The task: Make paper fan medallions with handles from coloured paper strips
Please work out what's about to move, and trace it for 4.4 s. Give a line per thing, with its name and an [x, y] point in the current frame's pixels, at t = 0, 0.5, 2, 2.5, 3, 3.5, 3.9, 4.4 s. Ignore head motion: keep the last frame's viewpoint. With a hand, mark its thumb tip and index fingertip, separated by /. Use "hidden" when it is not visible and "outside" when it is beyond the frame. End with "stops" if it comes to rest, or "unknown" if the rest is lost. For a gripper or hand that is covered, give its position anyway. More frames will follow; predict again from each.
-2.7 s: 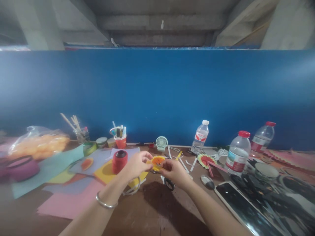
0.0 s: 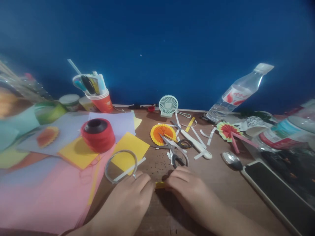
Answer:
left hand: [139, 194]/[148, 193] [142, 189]/[148, 197] [140, 193]/[144, 196] [138, 192]/[145, 194] [138, 186]/[147, 188] [137, 192]/[145, 196] [133, 196]/[149, 183] [129, 195]/[144, 189]
right hand: [169, 185]/[172, 194] [168, 185]/[163, 187] [170, 187]/[171, 193] [170, 183]/[172, 190] [173, 183]/[172, 189] [164, 185]/[159, 183] [184, 180]/[173, 186] unknown

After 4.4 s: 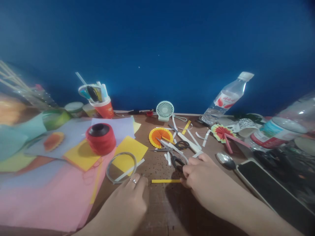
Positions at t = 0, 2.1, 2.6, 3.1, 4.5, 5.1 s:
thin roll of white tape: [121, 168] [125, 170] [138, 161] [144, 154] [140, 162] [140, 164]
left hand: [130, 195]/[143, 189] [117, 186]/[119, 188] [145, 173]/[146, 167] [146, 182]/[149, 180] [146, 178]/[149, 171] [143, 176]/[146, 179]

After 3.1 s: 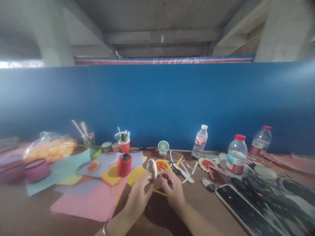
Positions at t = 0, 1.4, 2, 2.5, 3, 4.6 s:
thin roll of white tape: [152, 170] [149, 177] [149, 180] [148, 180] [149, 180] [141, 176]
left hand: [152, 184]/[154, 184] [152, 182]/[154, 181] [151, 184]/[152, 189] [150, 183]/[151, 188] [149, 185]/[150, 191] [145, 183]/[146, 182]
right hand: [162, 177]/[159, 175] [162, 178]/[161, 180] [169, 167]/[171, 169] [173, 167]/[173, 159] [157, 183]/[152, 180] [172, 169]/[174, 154]

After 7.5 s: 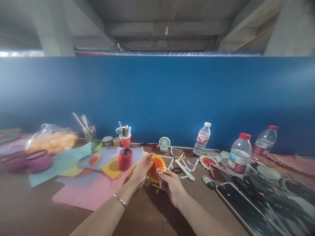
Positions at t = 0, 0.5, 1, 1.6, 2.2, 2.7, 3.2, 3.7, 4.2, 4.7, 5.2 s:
short piece of white tape: [159, 178] [161, 179] [162, 179] [162, 179] [162, 177] [164, 180] [165, 183] stops
left hand: [154, 162]/[154, 155] [157, 163]/[156, 157] [158, 164]/[157, 160] [159, 165]/[157, 160] [160, 168]/[157, 157] [157, 170]/[162, 162] [160, 176]/[160, 164] [160, 176]/[160, 167] [161, 175]/[161, 167] [162, 173]/[163, 166] [163, 173]/[164, 166]

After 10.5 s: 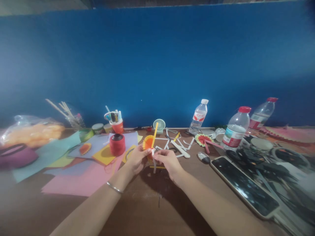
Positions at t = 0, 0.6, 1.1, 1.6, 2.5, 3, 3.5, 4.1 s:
orange and yellow paper fan medallion: [149, 147] [149, 147] [149, 146] [147, 145] [152, 143] [153, 142] stops

